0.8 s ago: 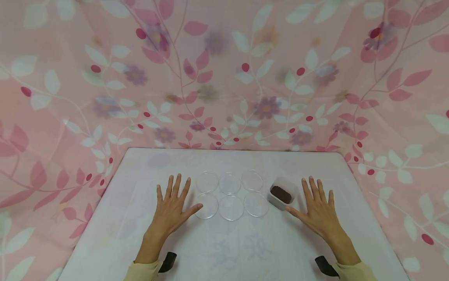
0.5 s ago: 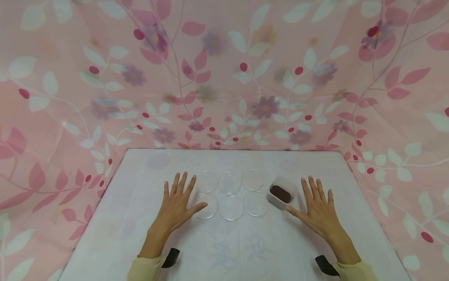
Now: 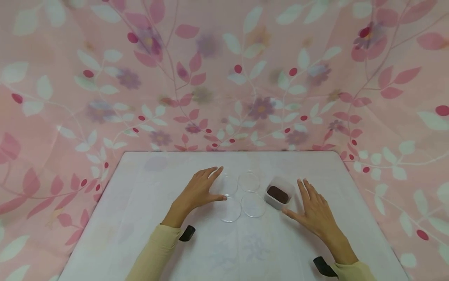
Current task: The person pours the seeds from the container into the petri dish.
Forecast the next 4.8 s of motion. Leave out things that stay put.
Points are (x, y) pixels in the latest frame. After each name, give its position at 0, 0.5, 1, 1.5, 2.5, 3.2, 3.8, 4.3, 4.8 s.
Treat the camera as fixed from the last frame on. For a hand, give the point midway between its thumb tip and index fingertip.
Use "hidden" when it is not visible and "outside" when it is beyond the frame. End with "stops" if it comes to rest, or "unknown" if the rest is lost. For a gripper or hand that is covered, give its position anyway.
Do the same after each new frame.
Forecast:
square plastic seed container: (279, 194) (279, 194) (279, 194) (279, 194) (280, 193) (280, 193) (279, 185) (274, 176) (269, 174)
left hand: (222, 184) (237, 184) (245, 181) stops
right hand: (291, 197) (289, 198) (287, 198) (286, 198) (282, 194) (281, 194) (282, 185) (277, 176) (272, 173)

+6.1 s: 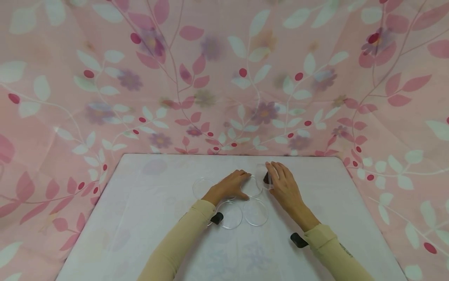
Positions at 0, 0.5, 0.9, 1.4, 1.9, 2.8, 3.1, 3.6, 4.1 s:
square plastic seed container: (265, 178) (262, 178) (262, 178) (262, 177) (263, 177) (266, 178) (271, 178) (280, 182) (284, 186)
right hand: (268, 178) (265, 176) (264, 173) (264, 174) (266, 175) (271, 178) (275, 179) (282, 182) (285, 186)

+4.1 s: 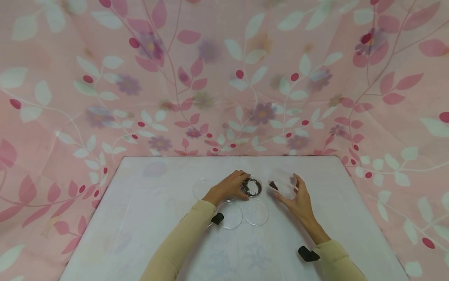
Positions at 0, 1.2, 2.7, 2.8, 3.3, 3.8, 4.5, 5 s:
right hand: (284, 185) (285, 189) (257, 203) (253, 207) (251, 213) (252, 214) (252, 213) (253, 209)

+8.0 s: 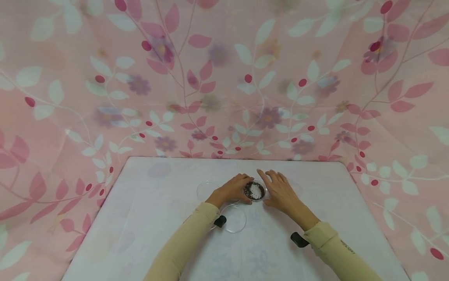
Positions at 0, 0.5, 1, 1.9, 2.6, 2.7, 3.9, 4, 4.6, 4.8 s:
left hand: (252, 192) (252, 192) (252, 192) (247, 191) (244, 192) (243, 192) (230, 190) (229, 191) stops
right hand: (260, 187) (258, 186) (256, 189) (248, 188) (244, 191) stops

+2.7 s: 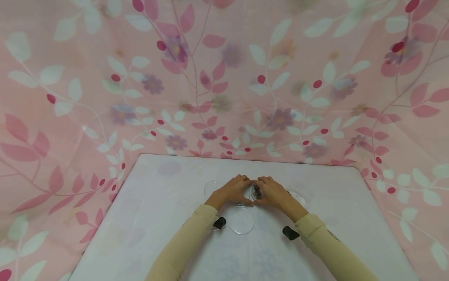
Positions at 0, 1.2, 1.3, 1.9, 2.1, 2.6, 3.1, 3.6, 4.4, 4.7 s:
left hand: (252, 194) (239, 191) (238, 192) stops
right hand: (253, 193) (253, 194) (253, 194) (253, 194) (253, 194) (259, 186) (288, 185) (301, 195) stops

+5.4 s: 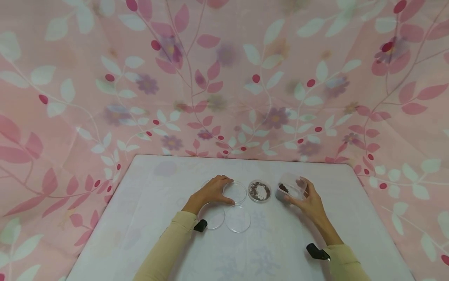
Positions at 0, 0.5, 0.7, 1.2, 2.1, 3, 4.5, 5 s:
square plastic seed container: (291, 190) (283, 182) (275, 180) (258, 178) (248, 182) stops
right hand: (293, 189) (283, 181) (275, 178) (262, 178) (249, 181) (245, 181) stops

